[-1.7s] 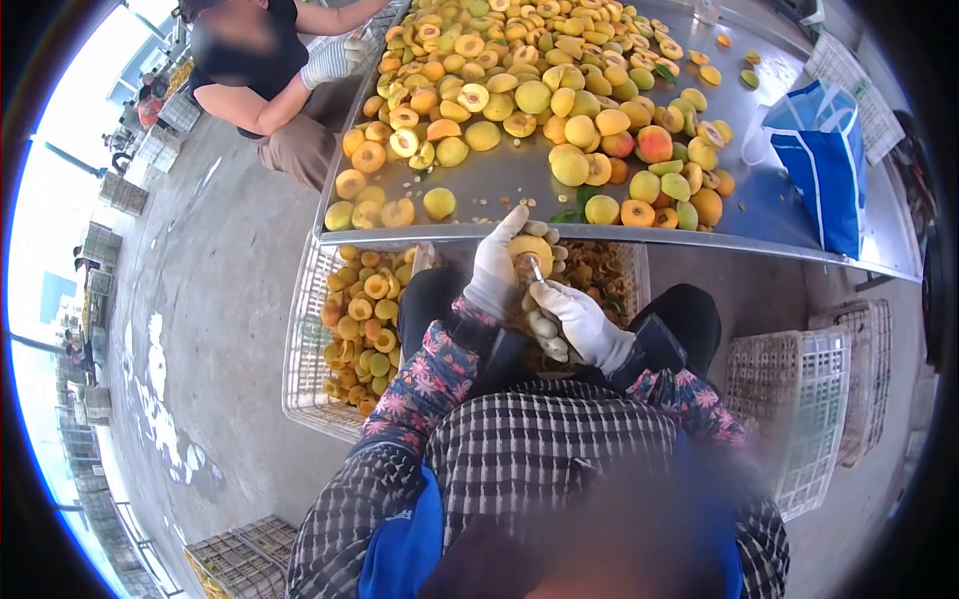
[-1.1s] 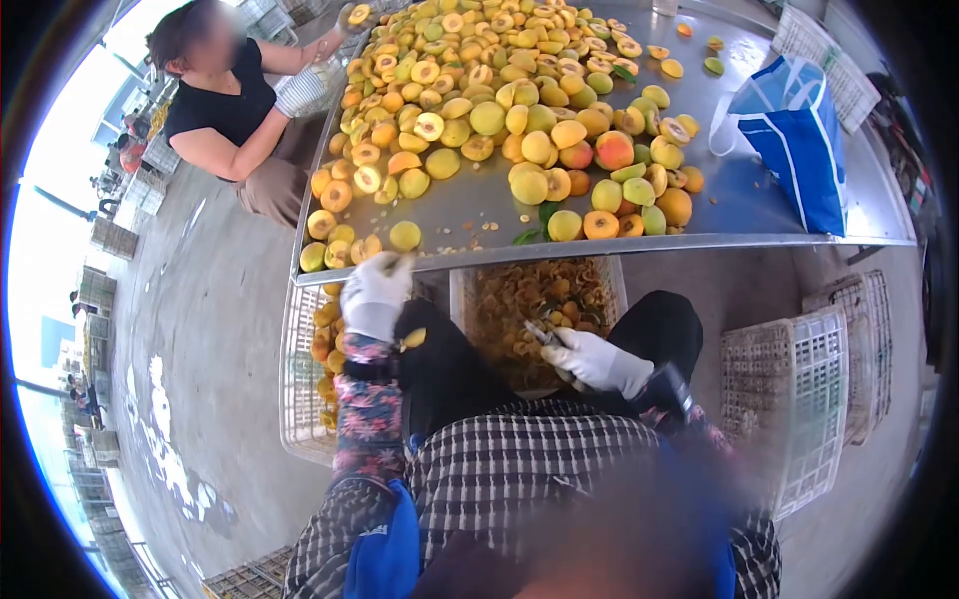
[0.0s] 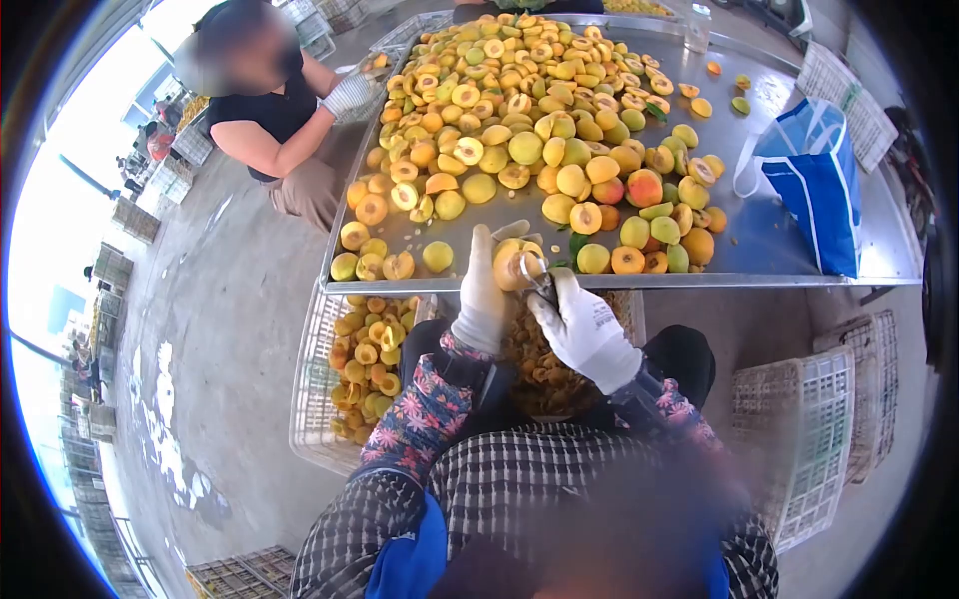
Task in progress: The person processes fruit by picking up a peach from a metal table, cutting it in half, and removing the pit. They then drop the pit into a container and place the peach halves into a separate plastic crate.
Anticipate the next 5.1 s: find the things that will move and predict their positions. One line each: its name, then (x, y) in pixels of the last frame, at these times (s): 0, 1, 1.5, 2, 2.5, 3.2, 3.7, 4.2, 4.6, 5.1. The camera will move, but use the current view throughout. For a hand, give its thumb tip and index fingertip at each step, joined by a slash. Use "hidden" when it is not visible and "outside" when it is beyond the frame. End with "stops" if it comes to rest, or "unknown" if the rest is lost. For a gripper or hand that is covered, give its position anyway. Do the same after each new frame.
small metal pitting knife: (542, 283) (541, 303) (541, 311) hidden hidden hidden hidden hidden hidden hidden
yellow peach half: (517, 264) (515, 285) (521, 290) (534, 281) hidden hidden hidden hidden hidden hidden
left hand: (472, 228)/(518, 227) (495, 247)/(521, 249) (502, 261)/(521, 262) (522, 257)/(545, 268) (530, 256)/(553, 260) (538, 264)/(554, 262) stops
right hand: (540, 300)/(551, 287) (541, 320)/(552, 290) (538, 325)/(545, 297) (545, 329)/(553, 305) (557, 332)/(560, 298) (556, 315)/(555, 287) (557, 313)/(555, 283) (562, 326)/(562, 292) stops

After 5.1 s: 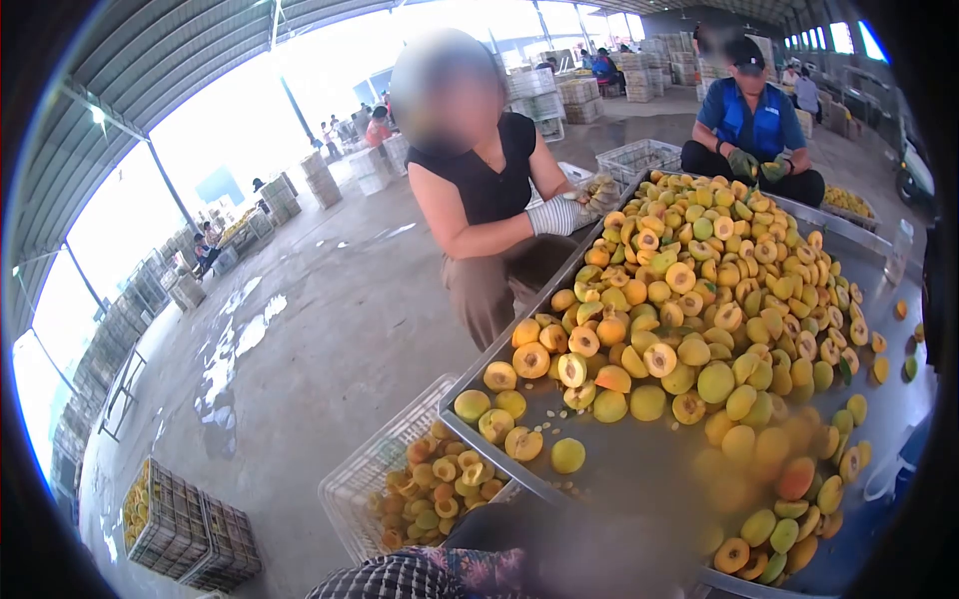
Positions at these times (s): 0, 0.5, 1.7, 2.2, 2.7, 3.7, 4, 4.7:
yellow peach half: hidden hidden hidden hidden hidden (655, 552) (644, 558) (613, 576)
left hand: (656, 542)/(669, 545) (656, 542)/(668, 545) (657, 542)/(671, 545) (656, 541)/(672, 543) (655, 542)/(671, 544) (656, 537)/(669, 544) (658, 531)/(666, 548) (647, 539)/(641, 570)
right hand: (634, 592)/(655, 558) (635, 590)/(652, 557) (634, 587)/(643, 571) (634, 591)/(651, 559) (634, 590)/(653, 559) (636, 585)/(659, 556) (623, 588)/(635, 570) outside/(597, 591)

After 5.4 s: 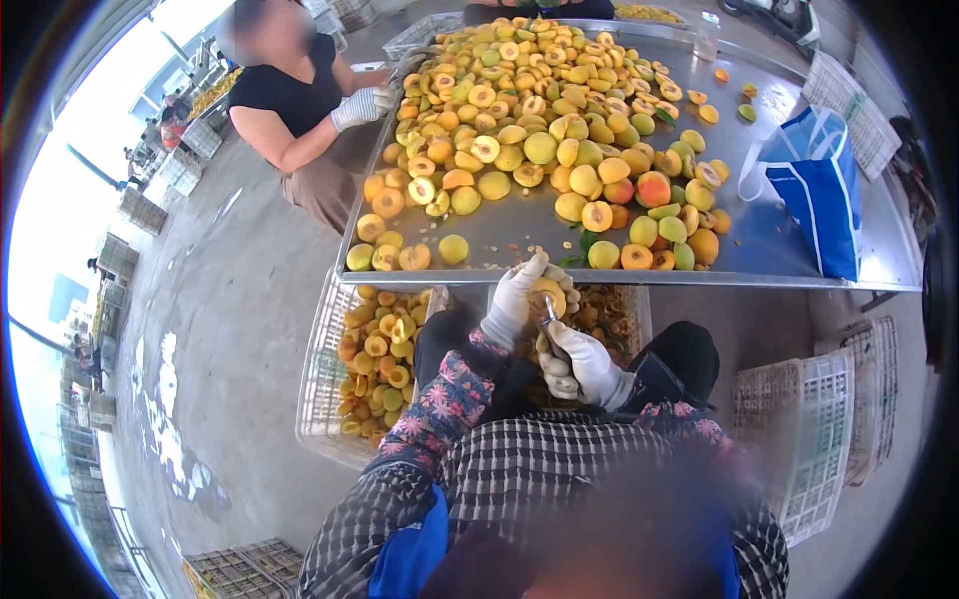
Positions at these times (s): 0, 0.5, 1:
small metal pitting knife: (550, 314) (566, 323) (576, 343)
left hand: (536, 251)/(556, 277) (567, 268)/(578, 291) (554, 253)/(567, 269)
right hand: (557, 322)/(544, 347) (574, 325)/(560, 353) (587, 332)/(576, 361)

